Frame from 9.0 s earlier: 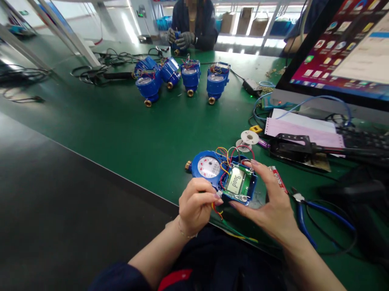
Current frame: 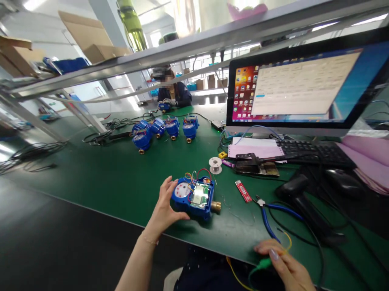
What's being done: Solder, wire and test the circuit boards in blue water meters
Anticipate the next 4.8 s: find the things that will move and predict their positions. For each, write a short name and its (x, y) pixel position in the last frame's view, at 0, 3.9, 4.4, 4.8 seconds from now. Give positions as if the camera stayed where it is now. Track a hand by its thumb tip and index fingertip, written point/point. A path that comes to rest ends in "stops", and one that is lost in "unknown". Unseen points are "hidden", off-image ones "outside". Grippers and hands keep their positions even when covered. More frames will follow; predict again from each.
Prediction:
blue water meter with open circuit board: (194, 196) (212, 172) stops

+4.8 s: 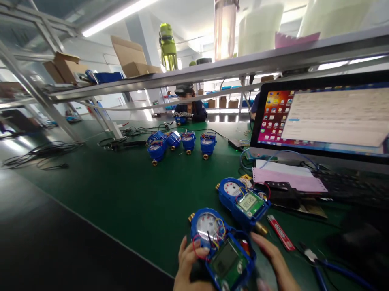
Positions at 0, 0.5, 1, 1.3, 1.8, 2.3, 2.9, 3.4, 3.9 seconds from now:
blue water meter with open circuit board: (220, 249) (220, 248) (218, 253) (218, 253) (232, 246) (214, 252) (213, 254) (213, 252) (215, 237)
test cable with white connector and colored wires: hidden outside outside outside outside outside outside outside (224, 284)
left hand: (210, 274)/(213, 268) (211, 287)/outside (207, 287)/outside outside outside outside outside outside (226, 266)/(226, 271)

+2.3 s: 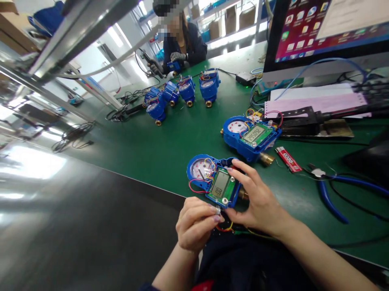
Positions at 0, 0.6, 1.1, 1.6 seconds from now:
blue water meter with open circuit board: (214, 180) (213, 182) (214, 180) (213, 169)
test cable with white connector and colored wires: (222, 225) (219, 223) (217, 217) (222, 198)
left hand: (217, 220)/(218, 218) (214, 217)/(215, 215) (214, 205)/(212, 207) (224, 187)/(223, 190)
right hand: (228, 204)/(227, 173) (230, 204)/(227, 173) (229, 203)/(228, 171) (233, 164)/(212, 160)

